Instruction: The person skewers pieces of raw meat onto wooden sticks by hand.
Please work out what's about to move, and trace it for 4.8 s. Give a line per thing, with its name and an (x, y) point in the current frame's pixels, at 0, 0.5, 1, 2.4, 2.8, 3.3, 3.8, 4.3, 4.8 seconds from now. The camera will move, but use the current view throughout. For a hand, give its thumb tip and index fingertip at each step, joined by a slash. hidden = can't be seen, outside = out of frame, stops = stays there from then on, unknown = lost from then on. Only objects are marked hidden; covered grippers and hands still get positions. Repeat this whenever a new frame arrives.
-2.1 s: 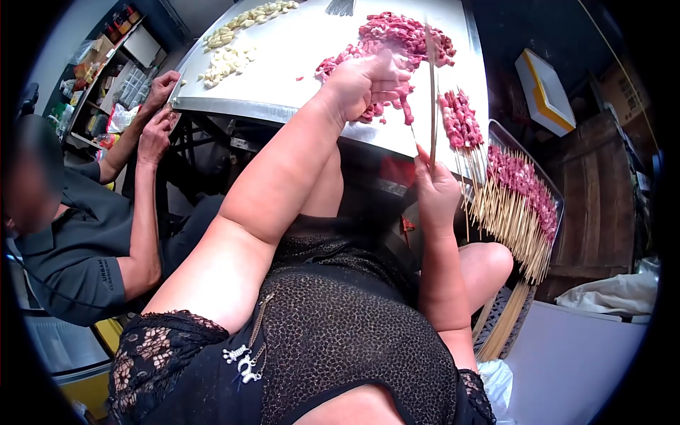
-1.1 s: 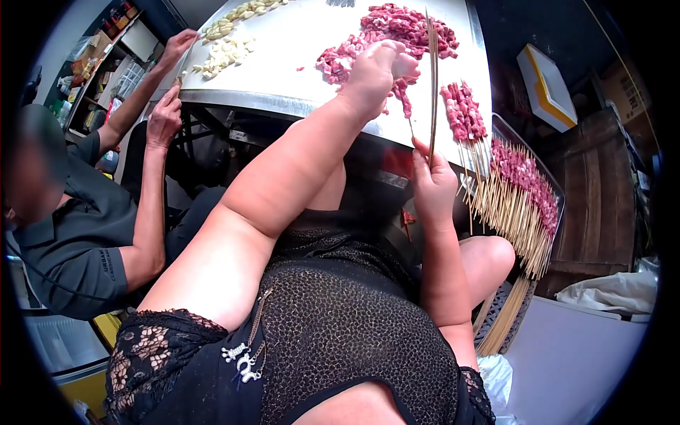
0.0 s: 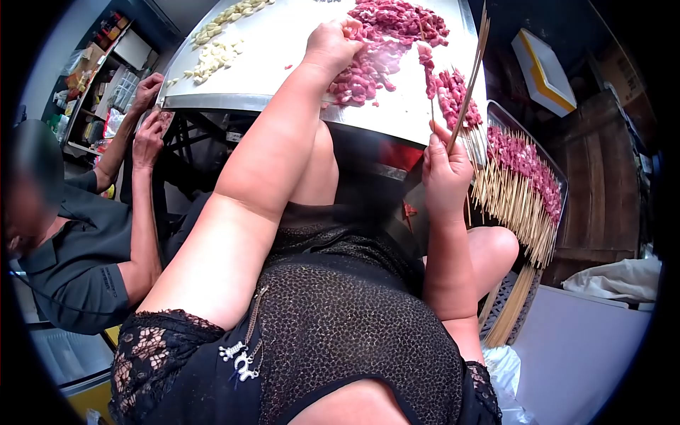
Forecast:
wooden skewer with meat: (429, 81) (433, 83) (411, 88) (392, 94) (393, 90) (397, 88) (399, 86) (396, 88) (390, 89)
bunch of bare wooden sticks: (471, 85) (473, 87) (449, 84) (419, 86) (426, 77) (432, 75) (423, 76) stops
piece of raw meat: hidden hidden (359, 40) (365, 33) (365, 32) (375, 34) (376, 38) (357, 28) (372, 41)
left hand: (360, 41)/(359, 32) (367, 64)/(364, 59) (362, 33)/(370, 38) (359, 26)/(366, 23) (357, 27)/(363, 22) (370, 32)/(376, 28) (365, 27)/(381, 34) (347, 23)/(354, 23) (358, 24)/(370, 27)
right hand: (433, 138)/(430, 124) (437, 140)/(433, 126) (423, 143)/(419, 130) (415, 148)/(412, 137) (419, 145)/(417, 133) (419, 141)/(416, 129) (420, 143)/(421, 130) (418, 143)/(416, 130) (411, 144)/(409, 131)

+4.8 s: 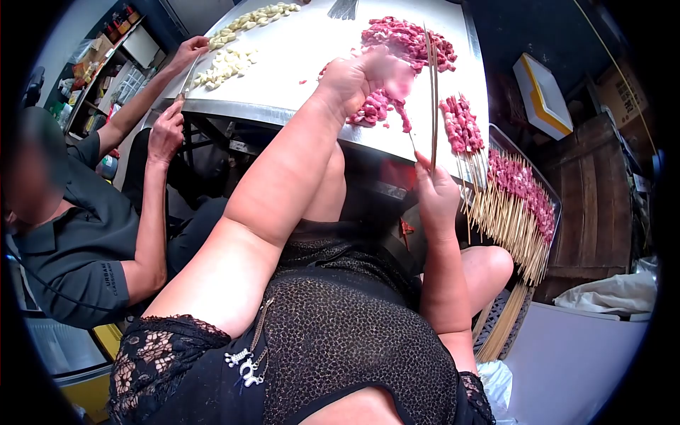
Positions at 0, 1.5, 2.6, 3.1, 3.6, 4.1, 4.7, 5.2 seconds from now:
wooden skewer with meat: (403, 114) (411, 112) (384, 103) (422, 113) (419, 112) (418, 118) (430, 118) (465, 137)
bunch of bare wooden sticks: (433, 102) (447, 104) (416, 103) (456, 114) (461, 118) (461, 124) (471, 120) (487, 137)
piece of raw meat: (390, 66) (399, 70) (371, 57) hidden hidden hidden hidden hidden
left hand: (379, 49)/(389, 52) (397, 60)/(407, 69) (375, 49)/(387, 63) (388, 61)/(420, 74) (412, 78)/(424, 86) (404, 64)/(419, 80) (421, 78)/(436, 94) (368, 48)/(375, 46)
right hand: (419, 167)/(418, 155) (428, 165)/(425, 153) (388, 162)/(386, 151) (418, 164)/(414, 152) (415, 169)/(420, 156) (417, 176)/(413, 164) (432, 177)/(427, 165) (490, 185)/(492, 177)

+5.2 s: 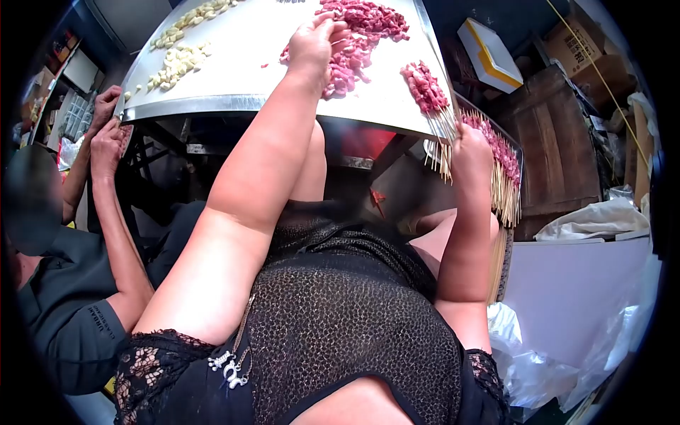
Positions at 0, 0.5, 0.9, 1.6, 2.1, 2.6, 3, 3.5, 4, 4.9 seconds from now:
wooden skewer with meat: hidden hidden (387, 73) (386, 81) (388, 77) (385, 76) (384, 75) (384, 74) (377, 71) (364, 72)
bunch of bare wooden sticks: (450, 90) (438, 73) (425, 71) (419, 77) (421, 76) (417, 74) (419, 77) (418, 77) (415, 73) (401, 69)
piece of raw meat: hidden hidden (366, 28) (367, 19) (376, 21) (371, 27) (372, 32) (375, 35) (367, 34) (363, 68)
left hand: (331, 21)/(335, 20) (365, 78)/(359, 70) (356, 20)/(363, 27) (366, 20)/(372, 22) (377, 24)/(379, 21) (367, 22)/(378, 30) (370, 27)/(374, 32) (363, 25)/(372, 26) (363, 28)/(373, 31) (339, 19)/(355, 22)
right hand: (461, 133)/(460, 126) (431, 120)/(411, 135) (404, 121)/(394, 135) (406, 131)/(401, 125) (407, 126)/(403, 119) (407, 127)/(404, 119) (405, 128)/(402, 120) (402, 126)/(399, 118) (393, 122)/(388, 116) (382, 117)/(377, 110)

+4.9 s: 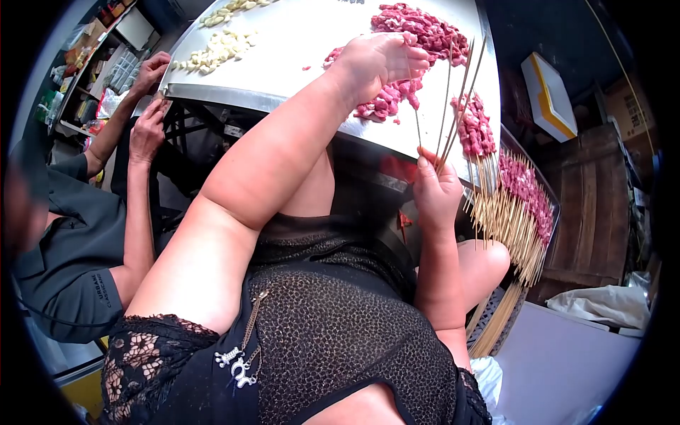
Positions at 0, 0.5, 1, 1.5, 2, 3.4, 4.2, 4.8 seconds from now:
wooden skewer with meat: (414, 102) (434, 100) (435, 99) (418, 109) (409, 111) (417, 109) (419, 108) (429, 102)
bunch of bare wooden sticks: (456, 108) (473, 110) (473, 113) (458, 113) (446, 108) (456, 110) (458, 113) (468, 114)
piece of raw meat: (413, 98) (433, 96) (435, 99) (418, 108) (409, 110) (416, 106) (418, 106) (429, 99)
piece of raw meat: hidden hidden hidden (363, 47) (388, 41) (385, 30) (406, 41) (433, 58)
left hand: (395, 35)/(414, 42) (432, 75)/(435, 80) (366, 47)/(360, 48) (358, 47)/(362, 46) (377, 56)/(394, 35) (373, 27)/(390, 34) (398, 37)/(416, 44) (440, 65)/(442, 71)
right hand: (422, 158)/(419, 149) (434, 156)/(430, 146) (438, 163)/(435, 152) (427, 167)/(422, 157) (423, 169)/(418, 159) (428, 168)/(422, 158) (429, 169)/(423, 157) (434, 161)/(428, 149)

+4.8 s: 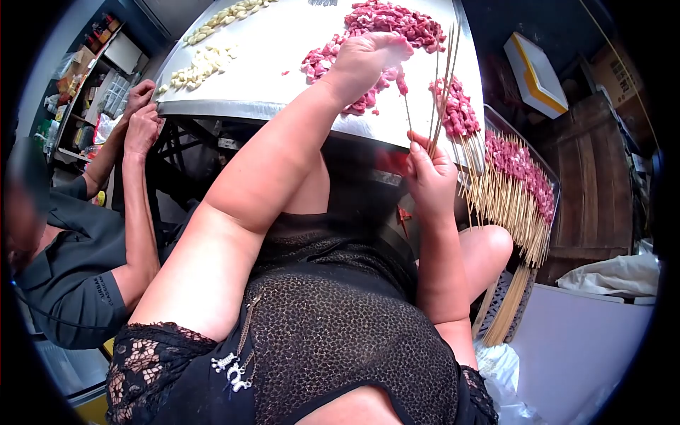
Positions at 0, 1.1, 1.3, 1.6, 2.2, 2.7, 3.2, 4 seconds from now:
wooden skewer with meat: (403, 87) (408, 98) (408, 96) (404, 92) (424, 67) (432, 85) (408, 91) (395, 98)
bunch of bare wooden sticks: (443, 93) (452, 100) (452, 97) (446, 98) (465, 84) (470, 100) (449, 102) (434, 94)
piece of raw meat: (402, 84) (408, 97) (407, 94) (404, 91) (425, 76) (432, 90) (409, 94) (395, 98)
piece of raw meat: (399, 44) (397, 41) (398, 42) (398, 39) (422, 56) (431, 71) (405, 77) hidden
left hand: (406, 49)/(410, 55) (389, 33)/(399, 38) (389, 35)/(400, 42) (389, 41)/(404, 44) (370, 23)/(376, 23) (362, 86)/(360, 80) (363, 38)/(365, 38) (363, 30)/(379, 34)
right hand: (415, 144)/(408, 133) (423, 159)/(419, 148) (421, 157)/(418, 145) (416, 152)/(411, 142) (433, 135)/(424, 123) (436, 148)/(429, 135) (423, 153)/(415, 141) (413, 155)/(406, 145)

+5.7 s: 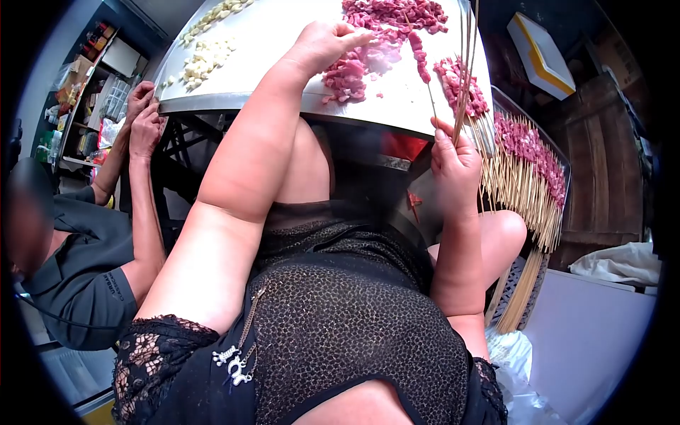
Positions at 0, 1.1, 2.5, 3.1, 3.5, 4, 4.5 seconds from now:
wooden skewer with meat: (422, 66) (397, 81) (409, 71) (408, 68) (398, 83) (449, 69) (465, 97)
bunch of bare wooden sticks: (466, 74) (435, 73) (433, 64) (448, 61) (410, 74) (492, 86) (495, 84)
piece of raw meat: (424, 72) (396, 80) hidden hidden hidden hidden hidden
piece of raw meat: (371, 38) (369, 19) (389, 19) hidden hidden hidden hidden
left hand: (367, 44)/(361, 43) (361, 16)/(375, 20) (380, 10)/(402, 16) (370, 5)/(406, 29) (380, 25)/(400, 32) (439, 75)/(445, 82) (352, 14)/(354, 12)
right hand: (440, 134)/(432, 121) (417, 137)/(411, 126) (425, 133)/(423, 116) (418, 129)/(414, 114) (404, 144)/(406, 125) (450, 146)/(449, 131) (506, 153)/(506, 145)

